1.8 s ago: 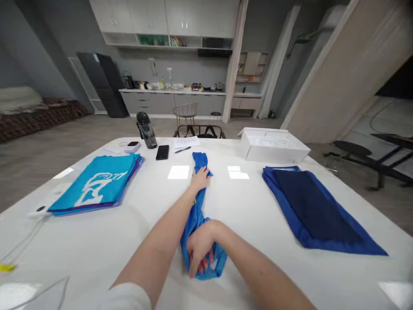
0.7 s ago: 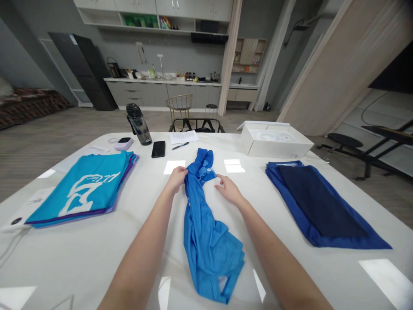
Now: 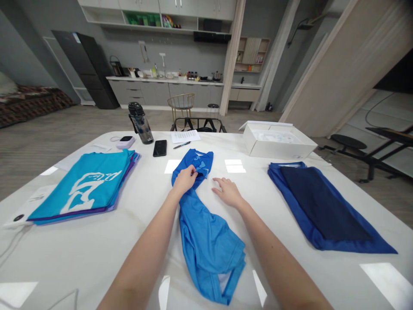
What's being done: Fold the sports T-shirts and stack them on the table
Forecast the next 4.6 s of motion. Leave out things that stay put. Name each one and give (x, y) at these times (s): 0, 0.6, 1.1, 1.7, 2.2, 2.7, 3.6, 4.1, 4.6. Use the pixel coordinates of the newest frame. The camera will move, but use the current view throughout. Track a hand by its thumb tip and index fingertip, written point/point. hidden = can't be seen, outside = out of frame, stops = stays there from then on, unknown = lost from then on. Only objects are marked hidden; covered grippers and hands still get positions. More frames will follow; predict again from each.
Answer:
blue Yantai marathon T-shirt: (204, 220) (201, 218) (197, 214) (209, 205) (209, 205) (211, 200) (211, 197) (212, 208) (192, 220)
left hand: (196, 173)/(196, 174) (154, 165)/(155, 158) (175, 173)/(173, 167) (175, 174)/(172, 167) (183, 175)/(172, 168) (197, 177)/(193, 168) (216, 196)/(213, 185) (213, 245)/(221, 245) (125, 283)/(131, 284)
right hand: (214, 188)/(214, 180) (211, 185)/(212, 181) (183, 172)/(187, 171) (264, 169)/(263, 167) (224, 170)/(229, 164) (225, 167)/(230, 161) (225, 213)/(233, 213) (228, 246)/(226, 242) (221, 289)/(222, 260)

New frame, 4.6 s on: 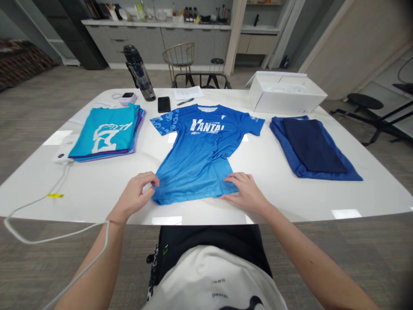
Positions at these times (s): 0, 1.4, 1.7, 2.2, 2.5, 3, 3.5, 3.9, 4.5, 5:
blue Yantai marathon T-shirt: (200, 153) (213, 164) (213, 163) (213, 163) (213, 165) (211, 165) (211, 167) (212, 166) (216, 160) (218, 158)
left hand: (156, 186)/(160, 188) (204, 177)/(205, 163) (207, 185)/(204, 167) (202, 151)/(196, 141) (204, 146)/(199, 136) (203, 137)/(200, 130) (192, 132)/(186, 126) (179, 121)/(173, 118) (215, 106)/(215, 104) (224, 108)/(225, 108)
right hand: (222, 195)/(224, 182) (226, 176)/(224, 164) (223, 186)/(225, 167) (226, 151)/(230, 142) (223, 144)/(226, 136) (216, 137)/(219, 130) (227, 132)/(234, 127) (235, 121)/(238, 118) (257, 118)/(256, 117) (263, 115)/(264, 117)

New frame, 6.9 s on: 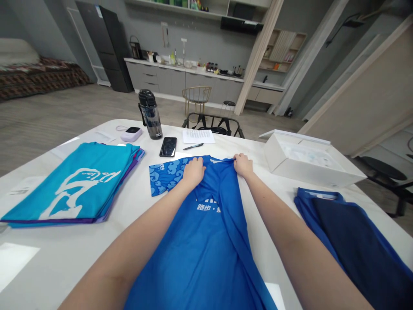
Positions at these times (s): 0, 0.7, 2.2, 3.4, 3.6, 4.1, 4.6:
blue Yantai marathon T-shirt: (203, 226) (203, 234) (204, 270) outside outside outside outside
left hand: (205, 166)/(205, 163) (218, 190)/(217, 179) (239, 270)/(245, 262) outside outside outside outside
right hand: (236, 160)/(234, 158) (221, 179)/(223, 170) outside outside outside outside outside

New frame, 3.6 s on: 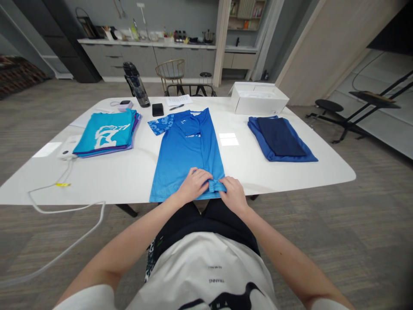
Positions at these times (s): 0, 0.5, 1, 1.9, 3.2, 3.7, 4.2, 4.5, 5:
blue Yantai marathon T-shirt: (188, 155) (190, 155) (189, 156) (193, 159) (192, 152) (192, 152) (189, 143) (196, 143) (198, 149)
left hand: (207, 181)/(213, 180) (200, 193)/(203, 193) (210, 187)/(208, 183) (187, 123)/(188, 121) (173, 117)/(170, 117) (153, 122)/(151, 123) (168, 99)/(166, 102) (200, 98)/(199, 101) (200, 124)/(198, 120)
right hand: (221, 187)/(217, 183) (231, 193)/(222, 191) (220, 184)/(224, 187) (209, 126)/(209, 124) (207, 109)/(207, 109) (175, 114)/(172, 112) (179, 108)/(178, 108) (196, 105)/(194, 104) (205, 115)/(205, 114)

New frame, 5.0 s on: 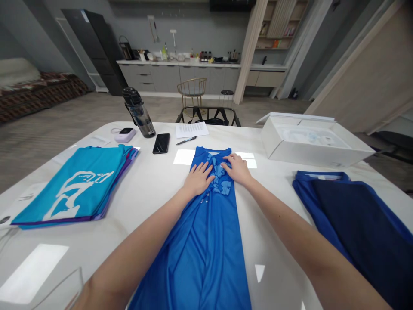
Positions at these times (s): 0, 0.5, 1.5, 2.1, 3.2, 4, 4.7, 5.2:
blue Yantai marathon T-shirt: (206, 220) (205, 231) (202, 254) (201, 260) (210, 264) (206, 300) (203, 308) (211, 226)
left hand: (214, 176)/(212, 166) (210, 179)/(212, 171) (189, 216)/(186, 207) (154, 279)/(151, 275) outside outside outside (197, 245)/(195, 235)
right hand: (222, 163)/(223, 159) (218, 175)/(220, 166) (210, 217)/(211, 204) (184, 223)/(184, 221) (205, 270)/(202, 239) outside outside (233, 236)/(243, 241)

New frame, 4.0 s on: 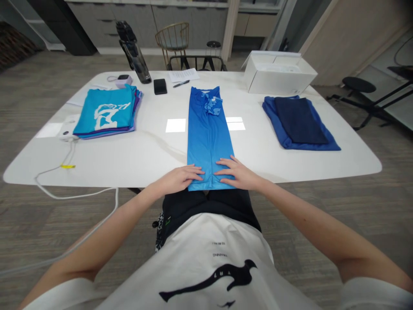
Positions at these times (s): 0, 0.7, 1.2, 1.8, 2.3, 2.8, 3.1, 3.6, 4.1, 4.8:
blue Yantai marathon T-shirt: (210, 138) (209, 135) (209, 123) (209, 116) (208, 102) (207, 112) (207, 112) (207, 112) (207, 107) (207, 105)
left hand: (194, 179)/(204, 182) (195, 175)/(199, 177) (202, 126)/(200, 129) (196, 109)/(199, 112) (195, 69)/(199, 71) (191, 83)/(194, 87) (193, 86)/(192, 79) (207, 98)/(205, 94) (209, 111)/(209, 106) (208, 116)/(208, 109)
right hand: (221, 181)/(214, 176) (234, 170)/(231, 171) (223, 128)/(228, 132) (226, 113)/(226, 117) (221, 75)/(222, 80) (221, 87)/(220, 89) (221, 88)/(223, 84) (208, 92)/(209, 89) (207, 91)/(207, 88) (210, 116)/(212, 110)

